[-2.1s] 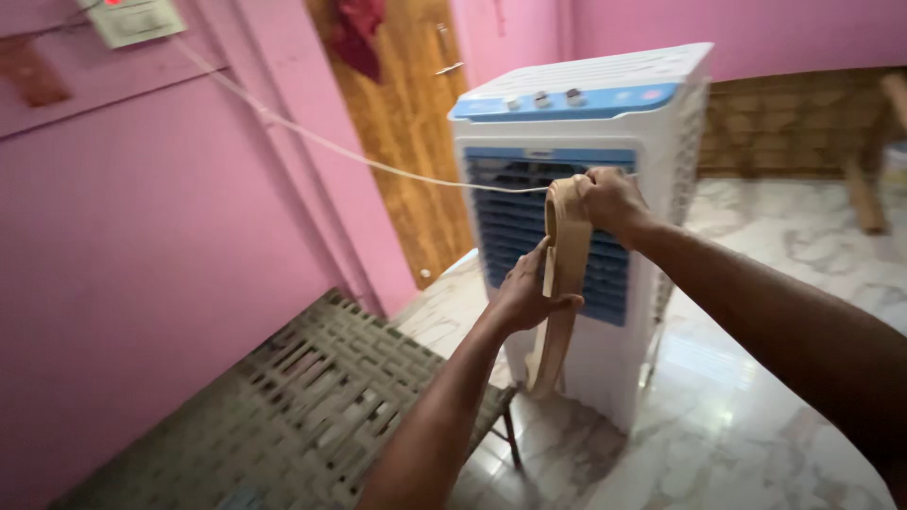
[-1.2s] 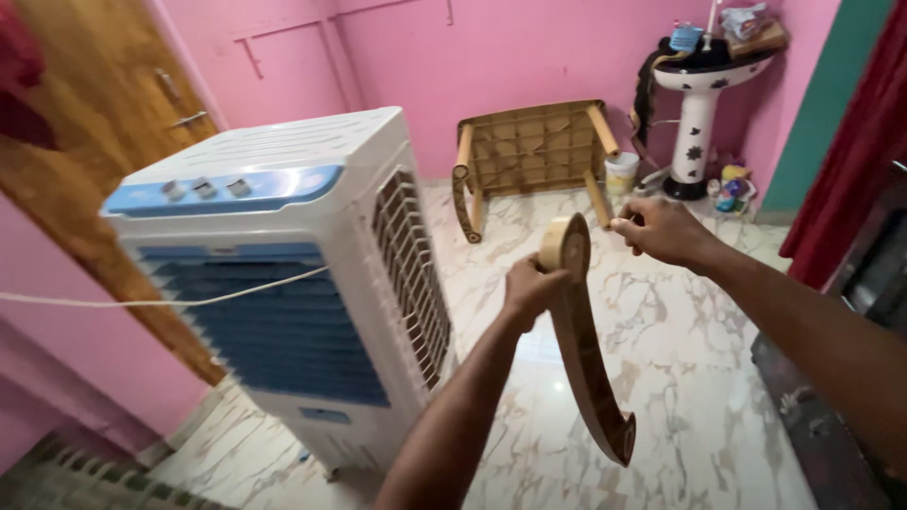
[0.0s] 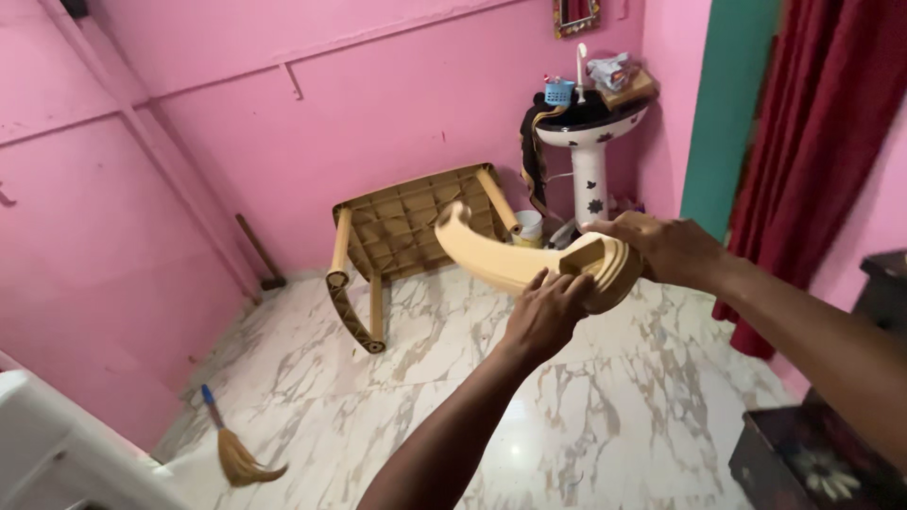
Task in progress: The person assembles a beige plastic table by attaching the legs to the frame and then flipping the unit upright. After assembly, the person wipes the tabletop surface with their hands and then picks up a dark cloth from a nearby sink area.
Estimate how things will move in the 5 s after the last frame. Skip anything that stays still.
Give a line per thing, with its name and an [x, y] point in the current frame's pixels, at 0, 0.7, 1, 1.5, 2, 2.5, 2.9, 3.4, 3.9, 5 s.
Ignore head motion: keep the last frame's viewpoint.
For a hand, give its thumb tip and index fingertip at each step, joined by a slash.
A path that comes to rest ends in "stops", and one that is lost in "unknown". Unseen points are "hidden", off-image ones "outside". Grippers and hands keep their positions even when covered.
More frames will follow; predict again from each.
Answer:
curved beige plastic leg brace: [517, 264] [468, 176] [496, 164] [499, 162] [492, 150] [477, 150] [471, 153] [469, 151] [475, 161] [492, 175]
left hand: [586, 309]/[589, 277] [503, 194]/[509, 166] [490, 167]/[494, 146] [499, 146]/[500, 129] [494, 156]/[479, 133] [479, 149]/[461, 131] [476, 147]/[455, 136] [471, 162]/[457, 157] [469, 163]/[466, 160] [499, 179]/[484, 161]
right hand: [617, 256]/[588, 221] [523, 166]/[507, 156] [509, 159]/[509, 146] [515, 138]/[514, 129] [499, 121]/[500, 114] [484, 121]/[487, 121] [475, 129]/[474, 125] [481, 122]/[466, 120] [495, 140]/[472, 124] [507, 152]/[496, 135]

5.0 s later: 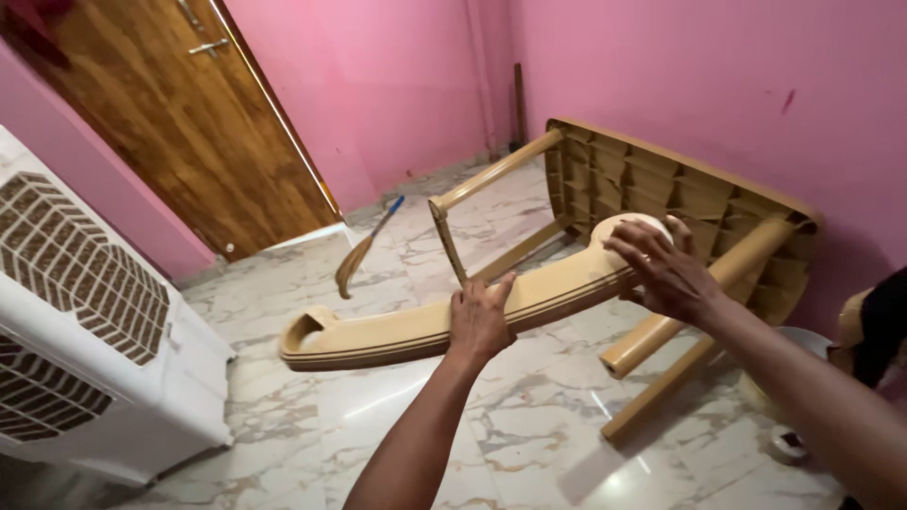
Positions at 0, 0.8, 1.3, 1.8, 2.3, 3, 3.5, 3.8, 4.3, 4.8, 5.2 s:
curved beige plastic leg brace: [475, 315] [467, 329] [429, 319] [459, 388] [538, 411] [587, 432] [605, 424] [606, 415] [598, 392] [597, 385] [602, 383]
beige plastic table: [666, 220] [666, 220] [666, 220] [666, 220] [666, 220] [666, 220] [666, 220] [666, 220] [675, 260] stops
left hand: [509, 330]/[511, 274] [556, 342]/[552, 326] [493, 362]/[424, 319] [305, 307]/[330, 299] [503, 354]/[471, 344] [559, 386]/[530, 385] [569, 387]/[546, 387] [567, 385]/[547, 384] [581, 362]/[561, 365] [578, 348]/[560, 354] [589, 348]/[574, 353]
right hand: [618, 296]/[610, 243] [610, 386]/[584, 324] [559, 414]/[552, 349] [574, 380]/[572, 380] [631, 398]/[609, 373] [682, 392]/[663, 368] [665, 384]/[647, 365] [662, 375]/[642, 354] [643, 351]/[615, 334] [632, 364]/[612, 342] [630, 356]/[613, 334]

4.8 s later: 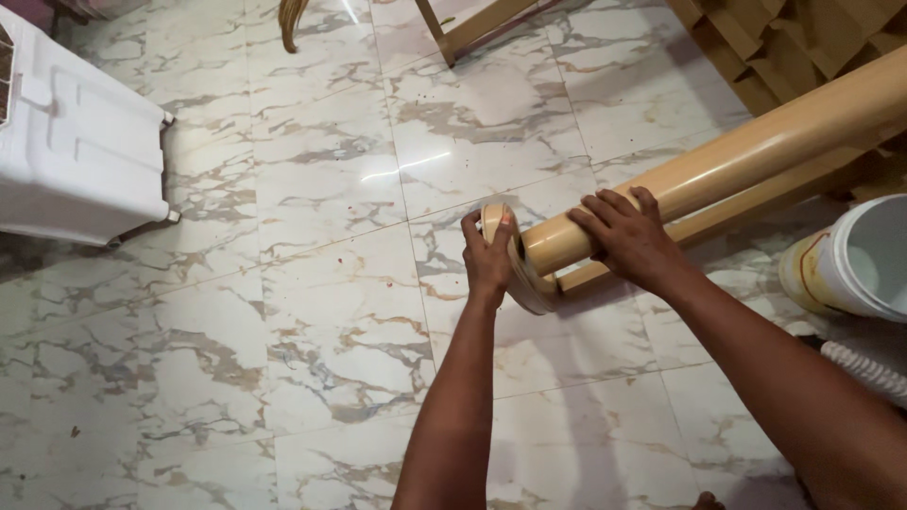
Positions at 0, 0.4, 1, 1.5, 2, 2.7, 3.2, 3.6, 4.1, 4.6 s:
curved beige plastic leg brace: [520, 278] [527, 278] [540, 271] [545, 267] [543, 257] [545, 256] [545, 256] [550, 254] [549, 253] [518, 220]
beige plastic table: [794, 78] [780, 73] [784, 75] [788, 73] [783, 51] [784, 48] [785, 46] [771, 84] stops
left hand: [506, 216]/[485, 212] [524, 221]/[507, 216] [513, 219]/[502, 222] [517, 228]/[494, 214] [514, 230]/[493, 215] [529, 237]/[498, 215] [521, 240]/[493, 218] [543, 229]/[495, 210] [542, 273]/[508, 239] [546, 306]/[511, 264]
right hand: [595, 254]/[574, 213] [596, 242]/[577, 203] [591, 228]/[578, 192] [580, 221]/[589, 187] [584, 181]/[610, 191] [615, 180]/[654, 175] [618, 172]/[647, 182] [630, 169]/[657, 128] [622, 228]/[671, 185] [612, 254]/[607, 218]

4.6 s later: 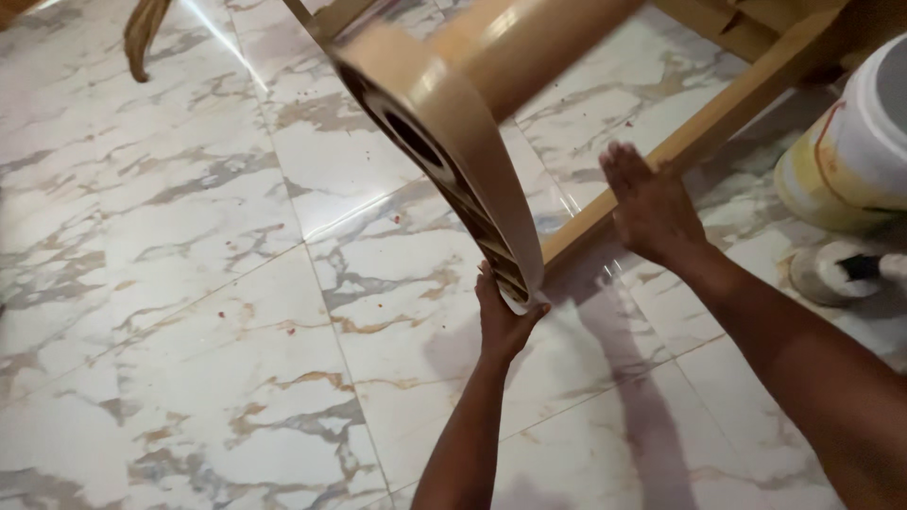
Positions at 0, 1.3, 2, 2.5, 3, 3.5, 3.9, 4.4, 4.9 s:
curved beige plastic leg brace: [479, 191] [354, 195] [281, 239] [361, 187] [398, 180] [442, 185] [344, 214] [340, 216] [363, 200]
beige plastic table: [737, 64] [683, 165] [680, 170] [679, 170] [682, 169] [654, 175] [643, 203] [639, 207] [634, 214]
left hand: [547, 305]/[483, 257] [519, 310]/[516, 303] [506, 318]/[500, 311] [523, 309]/[518, 306] [527, 301]/[499, 288] [534, 301]/[488, 270] [490, 318]/[485, 315] [490, 320]/[486, 318] [493, 326]/[452, 290]
right hand: [622, 203]/[604, 149] [585, 244]/[569, 227] [566, 254]/[547, 230] [568, 243]/[551, 233] [566, 247]/[552, 229] [600, 228]/[581, 204] [573, 240]/[563, 227] [566, 243]/[558, 233] [567, 249]/[557, 227]

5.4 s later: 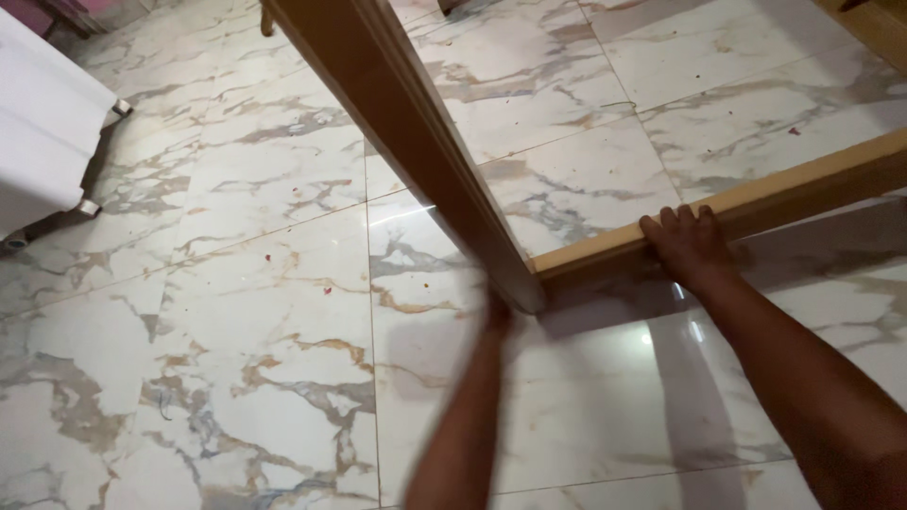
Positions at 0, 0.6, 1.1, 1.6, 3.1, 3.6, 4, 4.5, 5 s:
curved beige plastic leg brace: [418, 142] [442, 134] [470, 112] [459, 157] [466, 183] [481, 186] [488, 186] [488, 186] [519, 170]
beige plastic table: [808, 184] [819, 179] [824, 51] hidden hidden hidden hidden outside outside
left hand: [427, 279]/[463, 254] [463, 240]/[497, 216] [420, 169]/[428, 113] outside outside outside [249, 133]/[309, 123] [366, 121]/[400, 91] [473, 149]/[530, 134]
right hand: [664, 252]/[653, 226] [670, 245]/[657, 230] [666, 246]/[672, 211] [645, 197]/[633, 176] outside [534, 1]/outside outside [535, 21]/outside [550, 13]/outside

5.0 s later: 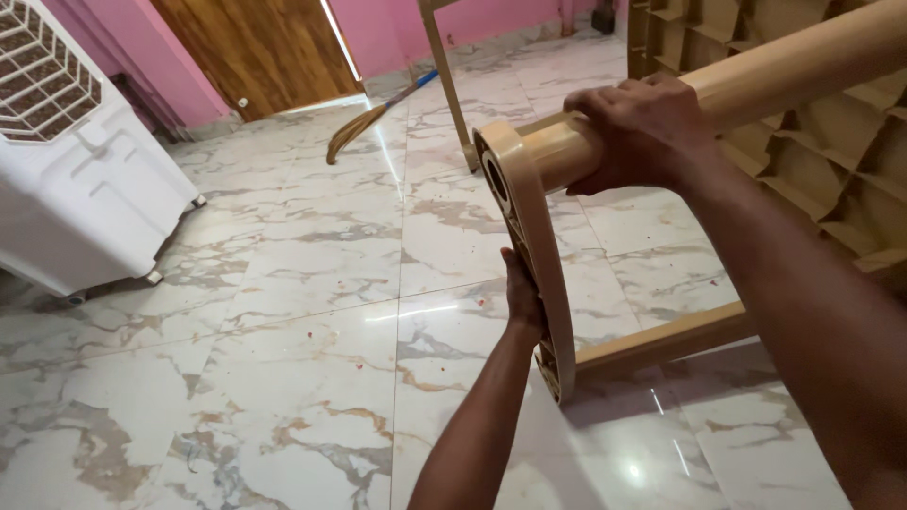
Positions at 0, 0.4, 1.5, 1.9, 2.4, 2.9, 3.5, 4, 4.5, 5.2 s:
curved beige plastic leg brace: [541, 266] [551, 259] [517, 27] [517, 27] [517, 27] hidden hidden hidden hidden hidden
beige plastic table: [787, 135] [755, 114] [842, 22] [842, 22] [842, 22] [842, 22] [842, 22] [842, 22] outside [865, 70]
left hand: [504, 256]/[539, 252] [515, 259]/[554, 267] [426, 60]/[435, 108] outside outside outside outside outside outside outside
right hand: [572, 194]/[573, 107] [591, 187]/[586, 109] [637, 103]/[612, 27] outside outside outside outside outside outside outside

